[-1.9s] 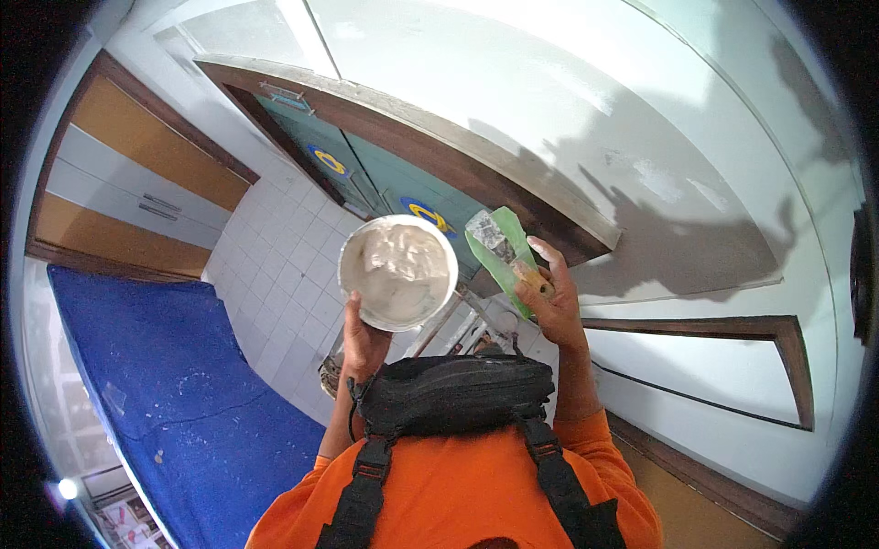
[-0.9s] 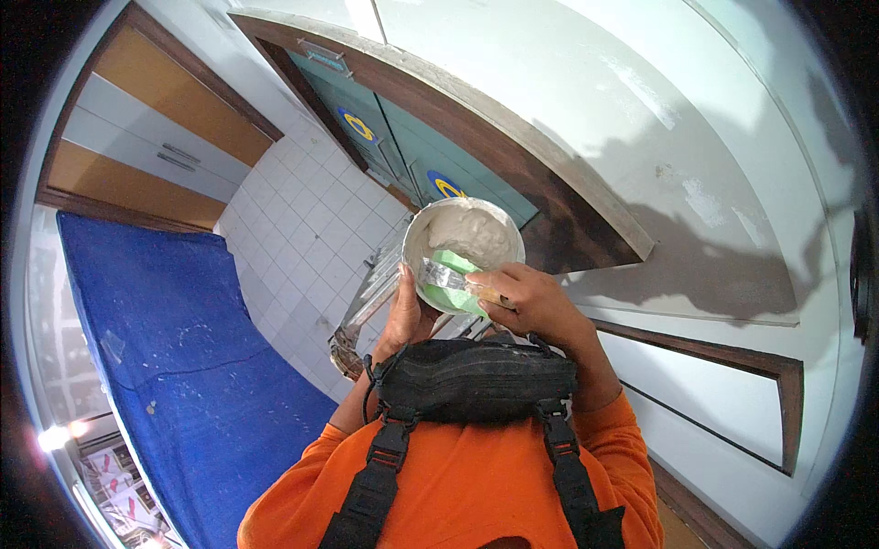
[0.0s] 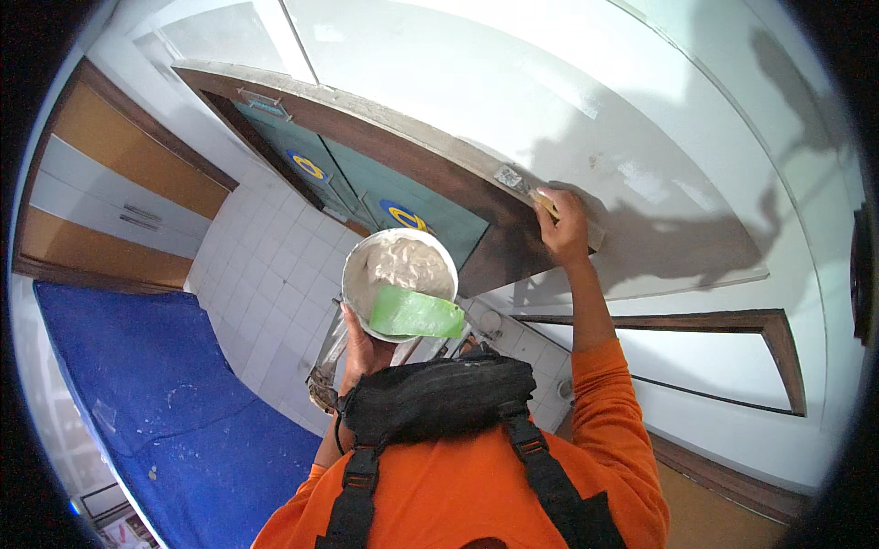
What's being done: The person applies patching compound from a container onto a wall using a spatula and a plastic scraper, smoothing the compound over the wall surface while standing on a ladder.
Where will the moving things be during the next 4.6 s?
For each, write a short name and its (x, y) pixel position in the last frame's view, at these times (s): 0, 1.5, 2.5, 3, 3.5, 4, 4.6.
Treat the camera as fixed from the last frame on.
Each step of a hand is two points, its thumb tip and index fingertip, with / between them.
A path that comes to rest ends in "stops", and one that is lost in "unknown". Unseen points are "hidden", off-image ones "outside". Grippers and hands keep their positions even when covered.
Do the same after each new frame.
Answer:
white round container of patching compound: (398, 279) (421, 293) (456, 276) (462, 262) (437, 253) (441, 273) (437, 260)
green plastic scraper: (416, 314) (510, 263) hidden hidden (536, 287) (530, 281) (513, 255)
left hand: (340, 304)/(380, 286) (362, 286)/(395, 274) (409, 224)/(444, 235) (423, 284)/(430, 259) (388, 250)/(425, 228) (383, 252)/(426, 242) (395, 275)/(420, 256)
right hand: (538, 206)/(542, 190) (542, 282)/(549, 266) (501, 316)/(490, 306) (494, 297)/(489, 292) (548, 295)/(568, 275) (562, 286)/(544, 264) (547, 264)/(532, 248)

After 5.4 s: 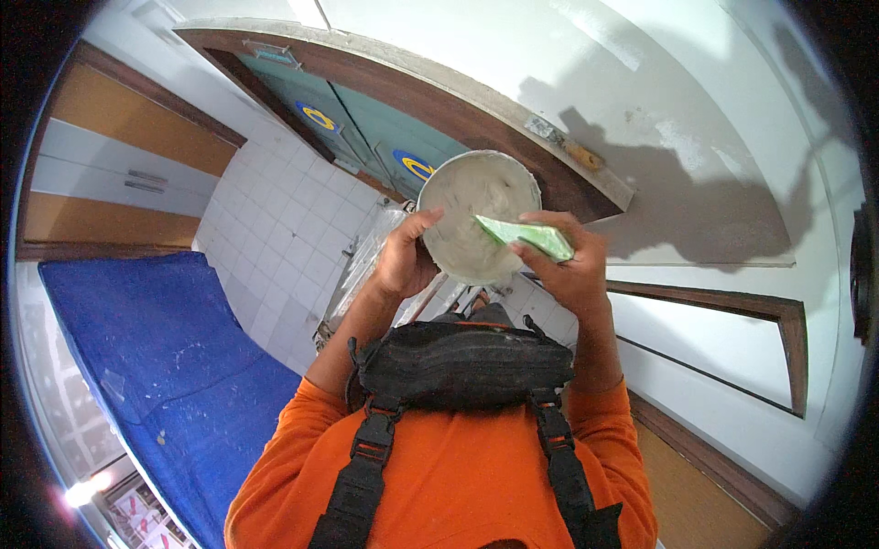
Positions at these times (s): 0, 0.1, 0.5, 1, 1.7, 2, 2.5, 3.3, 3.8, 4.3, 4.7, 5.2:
white round container of patching compound: (479, 217) (479, 217) (470, 214) (467, 210) (473, 211) (471, 210) (465, 192) (493, 178) (512, 169) (530, 175) (525, 179) (522, 182)
green plastic scraper: (526, 236) (533, 238) (531, 228) (522, 223) (513, 224) (505, 222) (521, 215) (580, 213) (570, 201) hidden hidden hidden
left hand: (435, 209)/(461, 205) (435, 208)/(462, 206) (436, 211)/(462, 208) (443, 220)/(451, 201) (461, 230)/(459, 206) (459, 228)/(460, 204) (417, 193)/(456, 185) unknown
right hand: (520, 242)/(531, 223) (525, 241)/(533, 228) (531, 225)/(532, 227) (521, 217)/(520, 221) (523, 220)/(526, 208) (516, 221)/(521, 208) (546, 237)/(547, 218) (581, 262)/(582, 214) (540, 249)/(578, 206) unknown

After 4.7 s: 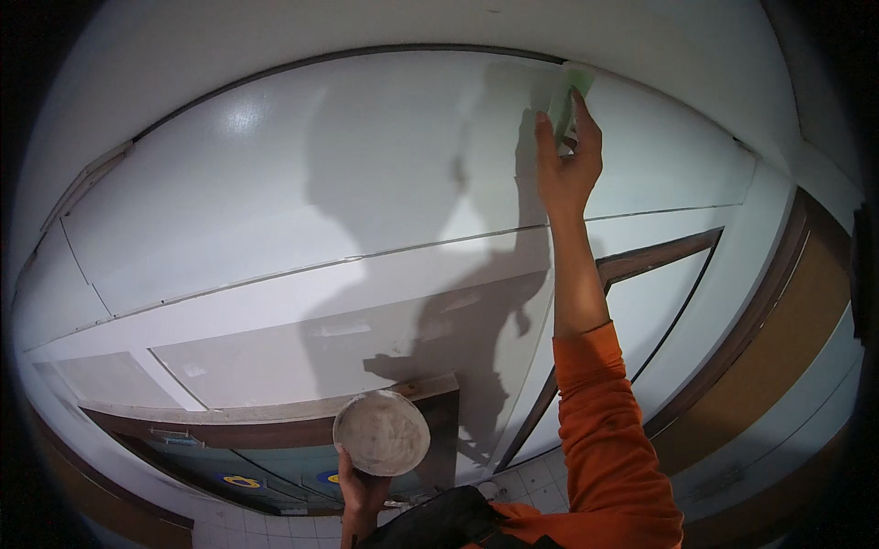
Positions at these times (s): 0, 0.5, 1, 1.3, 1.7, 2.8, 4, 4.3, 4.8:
green plastic scraper: (567, 102) (546, 86) (537, 81) (526, 86) (563, 89) (558, 88) (569, 89) (575, 100) (576, 90)
right hand: (542, 120)/(573, 95) (525, 107)/(551, 84) (517, 106)/(539, 81) (514, 111)/(532, 90) (552, 108)/(567, 98) (536, 109)/(559, 87) (556, 110)/(573, 86) (569, 118)/(580, 95) (560, 109)/(578, 86)

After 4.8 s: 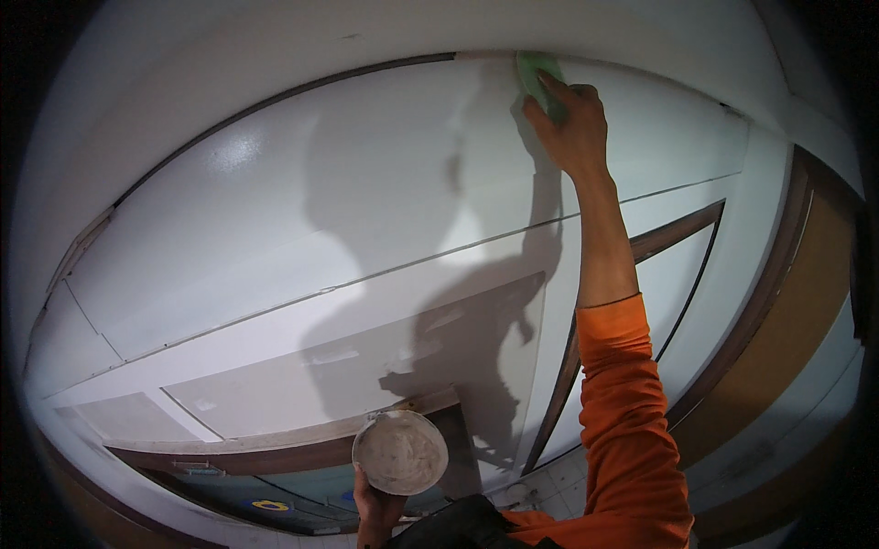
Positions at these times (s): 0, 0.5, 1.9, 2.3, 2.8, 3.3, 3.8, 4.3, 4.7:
white round container of patching compound: (400, 453) (394, 446) (395, 473) (395, 475) (404, 480) (386, 481) (363, 454) (357, 463) (356, 464)
green plastic scraper: (541, 82) (520, 153) (427, 467) (421, 477) (423, 486) (421, 469) (404, 405) (419, 169) (442, 102)
left hand: (357, 464)/(381, 442) (352, 456)/(375, 436) (372, 479)/(385, 469) (373, 479)/(390, 470) (378, 476)/(405, 472) (351, 481)/(379, 470) (320, 468)/(345, 448) (317, 475)/(338, 450) (315, 478)/(336, 454)
right hand: (526, 106)/(543, 78) (528, 185)/(526, 155) (430, 461)/(426, 461) (421, 475)/(414, 473) (420, 484)/(412, 486) (423, 457)/(418, 461) (432, 392)/(401, 397) (412, 192)/(432, 144) (418, 136)/(443, 100)

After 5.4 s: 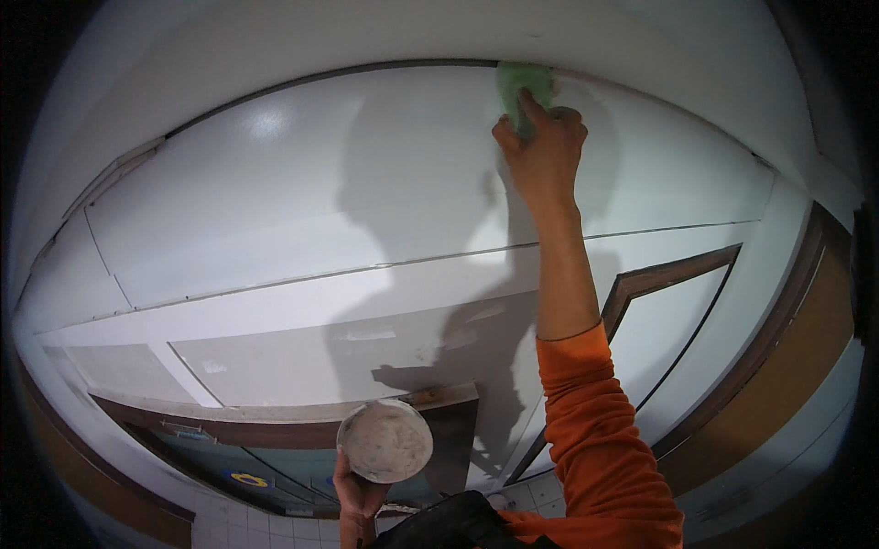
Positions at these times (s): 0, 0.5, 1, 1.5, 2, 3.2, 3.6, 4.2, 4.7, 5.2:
green plastic scraper: (525, 92) (502, 122) (585, 124) (594, 125) (459, 409) (593, 119) (541, 113) (455, 357) (488, 321) (570, 123)
left hand: (340, 448)/(365, 427) (348, 439)/(376, 420) (351, 447)/(377, 428) (353, 442)/(386, 425) (348, 445)/(378, 426) (342, 442)/(372, 423) (349, 447)/(373, 426) (339, 456)/(365, 433) (343, 447)/(367, 426) (340, 449)/(365, 426)
right hand: (503, 124)/(525, 96) (502, 153)/(515, 122) (587, 110)/(578, 108) (609, 102)/(588, 110) (484, 409)/(462, 401) (612, 124)/(616, 123) (560, 123)/(556, 121) (475, 372)/(466, 360) (519, 332)/(486, 317) (553, 159)/(572, 126)

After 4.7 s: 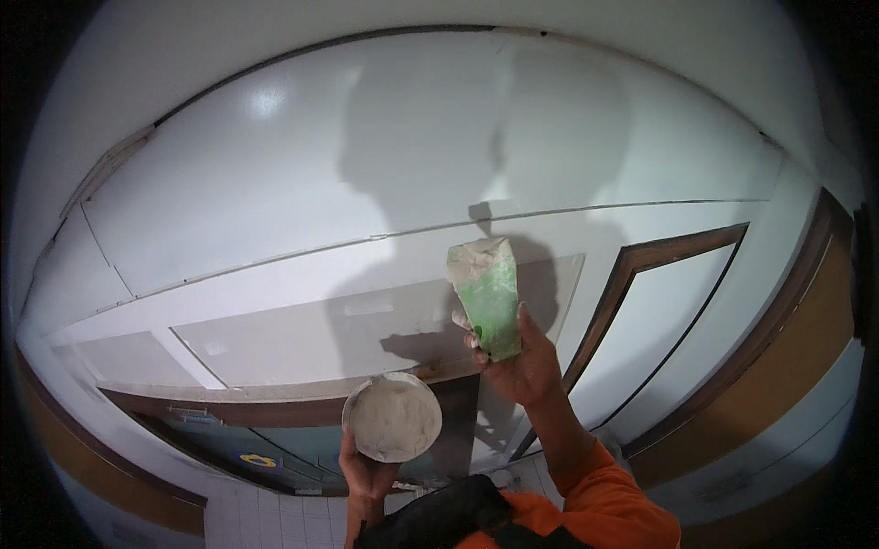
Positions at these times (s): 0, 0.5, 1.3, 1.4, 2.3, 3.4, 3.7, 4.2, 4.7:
green plastic scraper: (488, 295) (571, 90) (543, 63) (543, 63) (611, 93) (661, 92) (643, 82) (550, 54) (447, 141)
right hand: (520, 307)/(486, 291) (553, 127)/(573, 94) (523, 94)/(539, 60) (523, 93)/(539, 58) (605, 108)/(607, 94) (662, 97)/(666, 97) (637, 83)/(636, 82) (545, 60)/(549, 46) (451, 142)/(446, 140)

